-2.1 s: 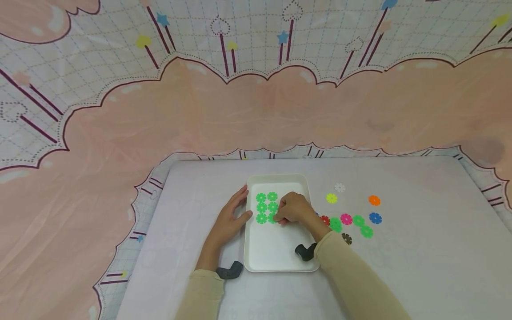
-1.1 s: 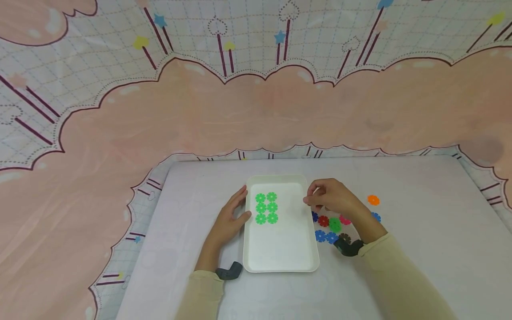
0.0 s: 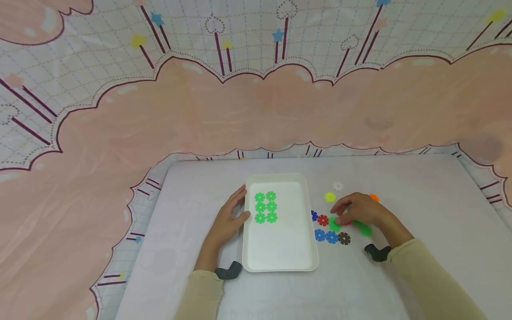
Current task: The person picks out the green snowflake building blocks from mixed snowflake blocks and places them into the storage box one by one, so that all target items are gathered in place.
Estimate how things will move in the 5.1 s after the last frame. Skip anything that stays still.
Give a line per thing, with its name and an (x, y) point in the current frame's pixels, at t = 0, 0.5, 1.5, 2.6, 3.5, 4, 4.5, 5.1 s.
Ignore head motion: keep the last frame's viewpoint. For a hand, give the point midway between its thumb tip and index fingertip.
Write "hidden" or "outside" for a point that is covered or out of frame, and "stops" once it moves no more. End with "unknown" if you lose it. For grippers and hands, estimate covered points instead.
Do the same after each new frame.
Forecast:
green snowflake block: (333, 221) (333, 221) (335, 217) (314, 205) (271, 210) (263, 223) (260, 228) (261, 231)
right hand: (326, 218) (326, 220) (328, 216) (307, 202) (266, 210) (259, 219) (257, 225) (258, 227)

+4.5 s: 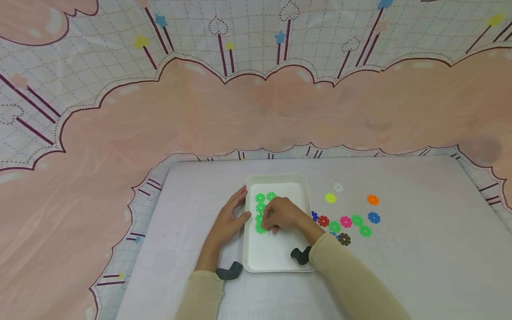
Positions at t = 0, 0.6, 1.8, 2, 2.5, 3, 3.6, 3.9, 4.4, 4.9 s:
right hand: (258, 225) (258, 228) (258, 228) (258, 228) (260, 221) (274, 213) (301, 207) (315, 208) (337, 212) (349, 217)

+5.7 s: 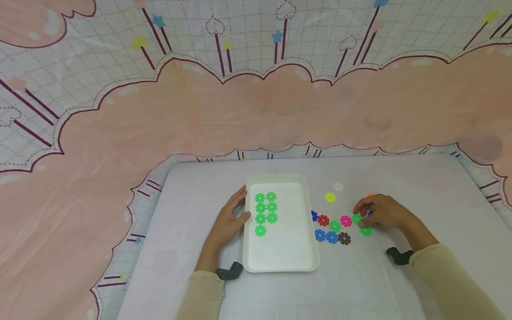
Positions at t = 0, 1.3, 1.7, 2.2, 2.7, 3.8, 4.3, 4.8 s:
green snowflake block: (357, 219) (354, 209) (352, 207) (344, 204) (328, 197) (282, 205) (272, 223) (271, 229)
green snowflake block: (366, 230) (360, 220) stops
right hand: (350, 220) (346, 209) (345, 206) (337, 199) (320, 193) (278, 203) (269, 218) (268, 225)

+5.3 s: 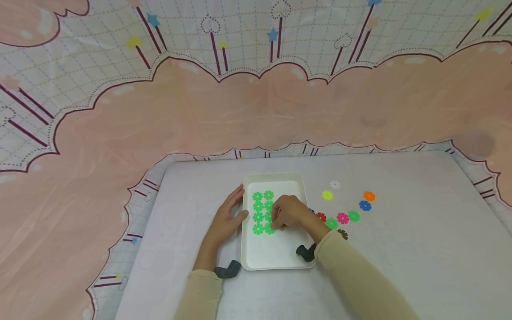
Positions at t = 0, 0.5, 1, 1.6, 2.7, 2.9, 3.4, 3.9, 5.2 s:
right hand: (268, 224) (269, 224) (269, 224) (269, 224) (273, 217) (277, 213) (292, 210) (310, 210) (324, 223)

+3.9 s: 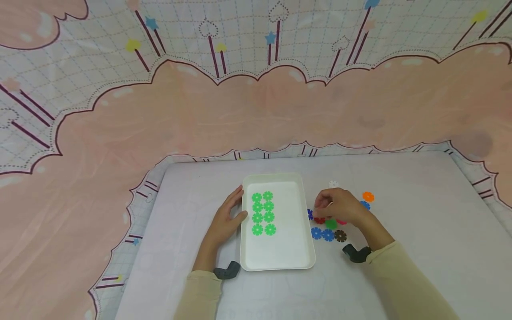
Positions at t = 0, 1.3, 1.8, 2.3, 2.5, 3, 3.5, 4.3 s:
green snowflake block: (330, 224) (330, 223) (330, 223) (330, 223) (330, 223) (329, 220) (313, 208) (276, 215)
right hand: (309, 211) (323, 223) (323, 224) (323, 224) (324, 224) (320, 216) (305, 205) (272, 214)

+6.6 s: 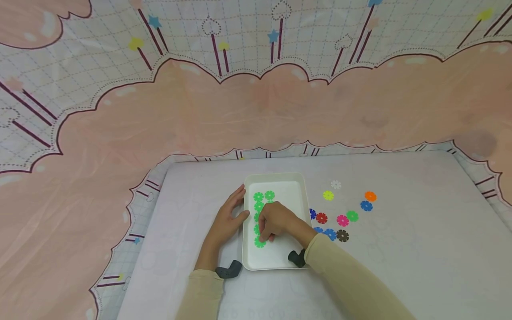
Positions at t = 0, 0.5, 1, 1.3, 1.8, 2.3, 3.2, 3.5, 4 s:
right hand: (256, 237) (256, 236) (258, 233) (265, 229) (285, 219) (310, 211) (344, 214) stops

